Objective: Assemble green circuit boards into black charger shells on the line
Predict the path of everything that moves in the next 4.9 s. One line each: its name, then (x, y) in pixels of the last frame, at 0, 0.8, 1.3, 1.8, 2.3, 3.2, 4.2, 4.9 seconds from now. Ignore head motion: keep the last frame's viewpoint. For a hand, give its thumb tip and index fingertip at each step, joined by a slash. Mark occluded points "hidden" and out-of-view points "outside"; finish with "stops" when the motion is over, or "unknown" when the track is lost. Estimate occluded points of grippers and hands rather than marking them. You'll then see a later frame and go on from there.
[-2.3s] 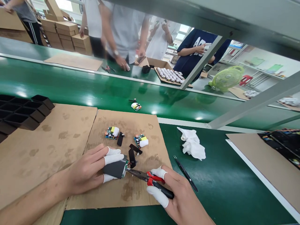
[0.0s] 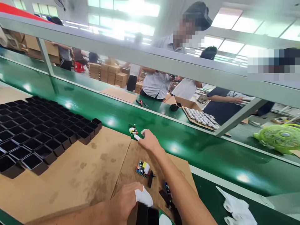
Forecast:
black charger shell: (147, 216) (150, 217) (153, 218) (149, 220) (147, 217) (147, 214) (150, 212) (151, 212)
green circuit board with black cap: (134, 132) (150, 135) outside (167, 214) (161, 213) (156, 212) (159, 210) (160, 212)
right hand: (137, 137)/(140, 136) (144, 140)/(146, 138) outside/(183, 205) outside/(160, 210) outside/(157, 208) outside/(153, 201) (147, 224)/(154, 189) (164, 210)/(154, 192)

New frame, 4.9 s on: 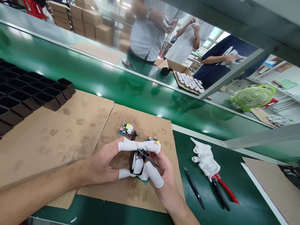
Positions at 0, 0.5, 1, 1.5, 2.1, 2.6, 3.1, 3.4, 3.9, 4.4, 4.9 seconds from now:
black charger shell: (133, 163) (133, 163) (133, 163) (124, 161) (124, 163) (123, 165) (124, 179) (123, 180) (124, 178) (123, 181) (122, 181)
green circuit board with black cap: (138, 164) (138, 165) (138, 165) (136, 163) (137, 164) (135, 168) (134, 182) (133, 182) (134, 180) (135, 184) (140, 183)
left hand: (134, 175)/(141, 147) (133, 176)/(141, 147) (134, 179)/(140, 148) (126, 165)/(136, 151) (125, 168)/(136, 154) (125, 171)/(126, 164) (134, 195)/(123, 178) (135, 200)/(123, 178) (134, 199)/(121, 177) (132, 200)/(127, 177) (134, 201)/(136, 173)
right hand: (146, 161)/(137, 146) (146, 163)/(137, 148) (130, 192)/(138, 147) (136, 170)/(136, 147) (136, 172)/(135, 151) (131, 174)/(134, 163) (130, 190)/(136, 174) (129, 189)/(135, 174) (131, 188)/(136, 172) (131, 191)/(137, 173) (140, 198)/(145, 171)

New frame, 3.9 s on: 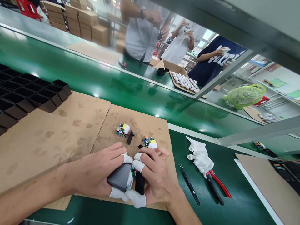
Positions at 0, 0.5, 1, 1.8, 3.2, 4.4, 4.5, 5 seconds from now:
black charger shell: (120, 177) (119, 180) (118, 180) (127, 172) stops
green circuit board with black cap: (130, 179) (131, 183) (136, 181) (143, 179) (139, 179) (134, 176) stops
left hand: (130, 197)/(118, 176) (129, 198)/(123, 175) (130, 199)/(132, 171) (136, 194)/(139, 157) (134, 189)/(138, 157) stops
right hand: (127, 187)/(132, 170) (128, 190)/(134, 172) (136, 195)/(140, 169) (130, 214)/(146, 164) (130, 213)/(146, 164) (127, 196)/(137, 162) (127, 198)/(139, 163) (128, 191)/(137, 159)

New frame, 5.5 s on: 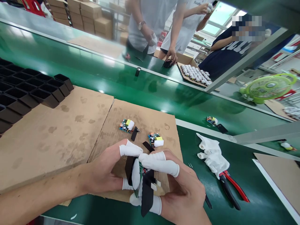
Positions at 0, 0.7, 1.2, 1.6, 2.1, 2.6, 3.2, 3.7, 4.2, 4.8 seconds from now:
right hand: (131, 193)/(141, 160) (131, 197)/(142, 161) (134, 207)/(150, 164) (132, 200)/(147, 163) (130, 196)/(145, 166) (133, 195)/(144, 163) (133, 189)/(141, 160) (131, 185)/(136, 158) (127, 191)/(133, 154) (136, 175)/(138, 147)

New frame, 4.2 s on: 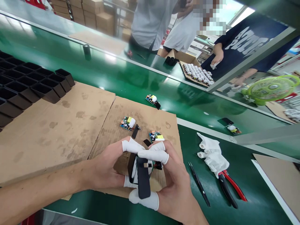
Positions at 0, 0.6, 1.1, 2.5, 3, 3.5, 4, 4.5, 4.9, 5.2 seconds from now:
black charger shell: (132, 168) (132, 167) (132, 167) hidden (157, 134) (162, 139) (159, 147) stops
green circuit board with black cap: (137, 170) (140, 169) (138, 165) hidden (166, 125) hidden hidden hidden hidden hidden
left hand: (140, 186)/(144, 159) (142, 184)/(143, 156) (141, 183)/(145, 156) (225, 203)/(242, 186) unknown
right hand: (129, 187)/(136, 151) (138, 172)/(140, 145) (131, 171)/(139, 140) unknown

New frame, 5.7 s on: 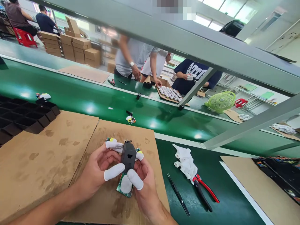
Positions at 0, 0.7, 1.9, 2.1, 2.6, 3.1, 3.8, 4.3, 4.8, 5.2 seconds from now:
black charger shell: (128, 157) (127, 155) (128, 165) (126, 167) (99, 183) (97, 181) (92, 181) (85, 191) stops
green circuit board with black cap: hidden (134, 147) (131, 161) (129, 161) hidden hidden hidden hidden hidden hidden
left hand: (126, 165)/(121, 147) (125, 159)/(119, 145) (127, 172)/(122, 154) (125, 173)/(122, 155) (103, 188)/(100, 177) (100, 187)/(98, 179) (95, 188)/(93, 182) (81, 199)/(87, 188) (80, 202)/(89, 189) (66, 193)/(73, 173)
right hand: (127, 169)/(128, 153) (121, 167)/(133, 151) (124, 165)/(126, 160) (131, 167)/(133, 156) (105, 188)/(100, 187) (104, 189)/(93, 191) (105, 195)/(82, 195) (100, 209)/(78, 206) (95, 200)/(85, 192) (96, 206)/(78, 201)

